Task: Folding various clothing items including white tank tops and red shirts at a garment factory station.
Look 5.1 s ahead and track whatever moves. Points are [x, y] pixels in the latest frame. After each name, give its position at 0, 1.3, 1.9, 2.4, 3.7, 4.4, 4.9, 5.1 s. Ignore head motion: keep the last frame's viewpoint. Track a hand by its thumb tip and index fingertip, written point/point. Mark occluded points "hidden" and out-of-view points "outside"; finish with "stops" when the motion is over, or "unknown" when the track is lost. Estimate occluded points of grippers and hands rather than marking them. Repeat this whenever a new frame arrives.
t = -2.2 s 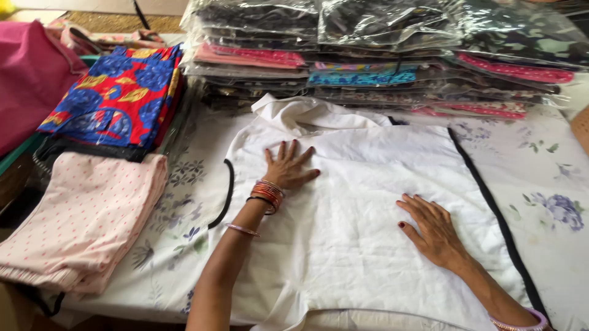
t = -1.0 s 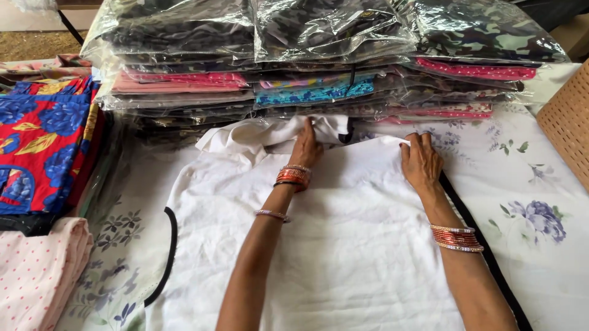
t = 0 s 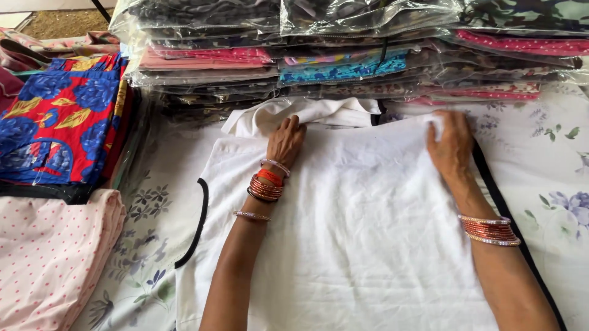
left hand: [300, 132]/[301, 127] [308, 172]/[308, 148] [271, 160]/[264, 142] [237, 161]/[218, 145] [276, 175]/[266, 149] [367, 238]/[364, 205] [248, 247]/[238, 212] [243, 253]/[217, 220]
right hand: [437, 123]/[445, 111] [429, 176]/[449, 151] [459, 175]/[469, 151] [442, 189]/[458, 164] [454, 194]/[472, 169] [369, 222]/[381, 193] [500, 253]/[522, 223] [501, 261]/[524, 230]

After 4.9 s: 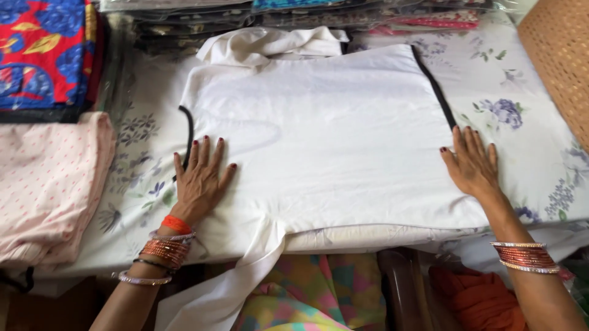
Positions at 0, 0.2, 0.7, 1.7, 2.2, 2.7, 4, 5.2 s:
white long-sleeved shirt with black trim: [322, 143] [322, 149] [319, 155] [315, 150] [324, 152] [316, 151] [315, 156] [318, 152]
left hand: [234, 168]/[221, 140] [230, 173]/[203, 144] [203, 204]/[178, 180] [200, 235]/[212, 208] [239, 166]/[232, 145] [264, 191]/[256, 157] [251, 195]/[231, 163] [337, 123]/[333, 99]
right hand: [442, 152]/[459, 128] [443, 158]/[460, 133] [466, 208]/[488, 191] [486, 212]/[500, 184] [395, 186]/[400, 154] [403, 168]/[421, 141] [399, 188]/[411, 157] [340, 117]/[340, 91]

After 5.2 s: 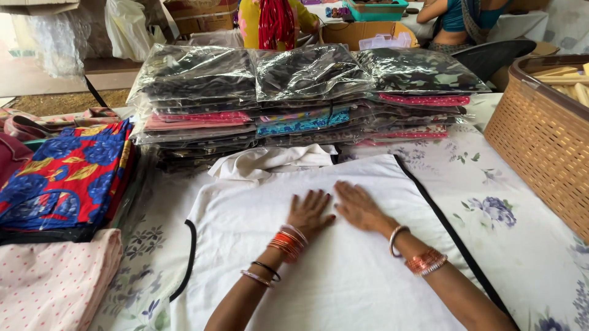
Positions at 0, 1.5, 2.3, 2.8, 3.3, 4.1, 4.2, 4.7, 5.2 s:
white long-sleeved shirt with black trim: [318, 244] [317, 245] [324, 246] [323, 258] [336, 256] [322, 252] [323, 252] [318, 245] [319, 252]
left hand: [334, 214]/[328, 192] [196, 189]/[188, 176] [261, 232]/[254, 211] [195, 259]/[205, 218] [219, 308]/[209, 279] outside/[252, 304] outside/[234, 303] outside outside
right hand: [335, 209]/[333, 185] [369, 168]/[377, 152] [349, 226]/[347, 202] [428, 246]/[431, 222] [420, 309]/[413, 271] outside/[395, 309] outside/[429, 291] [477, 323]/[477, 284] [475, 328]/[474, 288]

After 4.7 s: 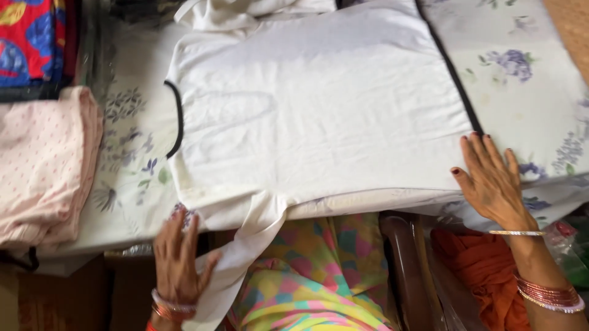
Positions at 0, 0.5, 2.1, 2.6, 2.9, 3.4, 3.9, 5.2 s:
white long-sleeved shirt with black trim: [308, 106] [308, 112] [311, 81] [301, 86] [305, 83] [300, 80] [303, 84] [308, 73]
left hand: [218, 247]/[193, 213] [204, 307]/[198, 268] outside [150, 63]/[133, 70] [190, 130]/[166, 156] [179, 125]/[174, 122] [179, 128]/[164, 123] [172, 139]/[173, 125]
right hand: [455, 169]/[465, 138] [452, 172]/[461, 141] [489, 142]/[489, 127] unknown

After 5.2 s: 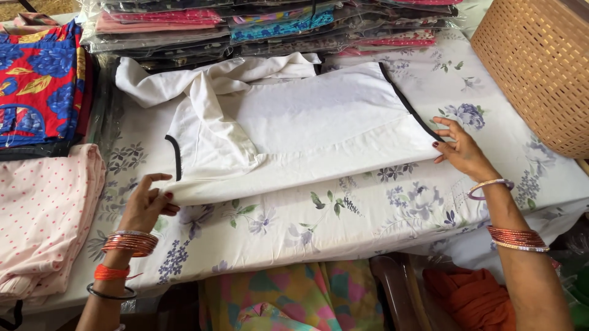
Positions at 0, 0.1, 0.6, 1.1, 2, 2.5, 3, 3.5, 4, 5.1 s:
white long-sleeved shirt with black trim: [294, 131] [294, 131] [299, 147] [300, 147] [297, 155] [297, 146] [295, 151] [280, 145] [267, 126] [289, 154]
left hand: [170, 193]/[172, 180] [164, 191]/[165, 176] [162, 226]/[167, 212] [245, 215]/[243, 186] [193, 239]/[168, 212] [228, 203]/[206, 174] [223, 226]/[213, 192] [242, 179]/[250, 195] [232, 174]/[249, 176] [215, 165]/[228, 165]
right hand: [434, 144]/[435, 120] [439, 144]/[440, 118] [449, 186]/[453, 155] [386, 187]/[389, 155] [409, 168]/[413, 142] [388, 165]/[392, 135] [397, 166]/[393, 142] [307, 127]/[299, 114] [150, 103]/[116, 102] [398, 93]/[406, 80]

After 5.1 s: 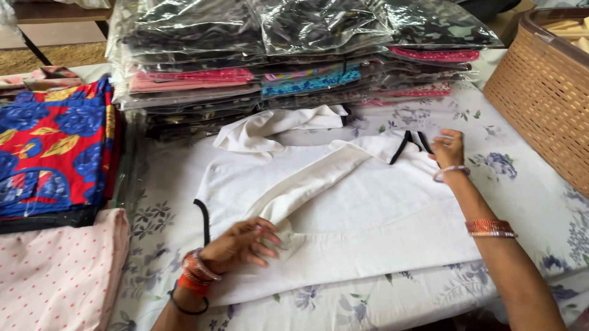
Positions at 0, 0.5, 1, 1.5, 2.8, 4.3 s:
white long-sleeved shirt with black trim: [331, 211] [335, 216] [342, 218] [332, 207] [346, 221] [344, 222]
left hand: [259, 230]/[272, 229] [252, 227]/[251, 210] [256, 228]/[246, 205] [250, 228]/[246, 214] [259, 284]/[262, 277] [306, 258]/[308, 256]
right hand: [435, 144]/[442, 132] [393, 130]/[411, 99] [382, 131]/[357, 121] [373, 115]/[374, 108] [471, 259]/[450, 244] [397, 227]/[381, 214]

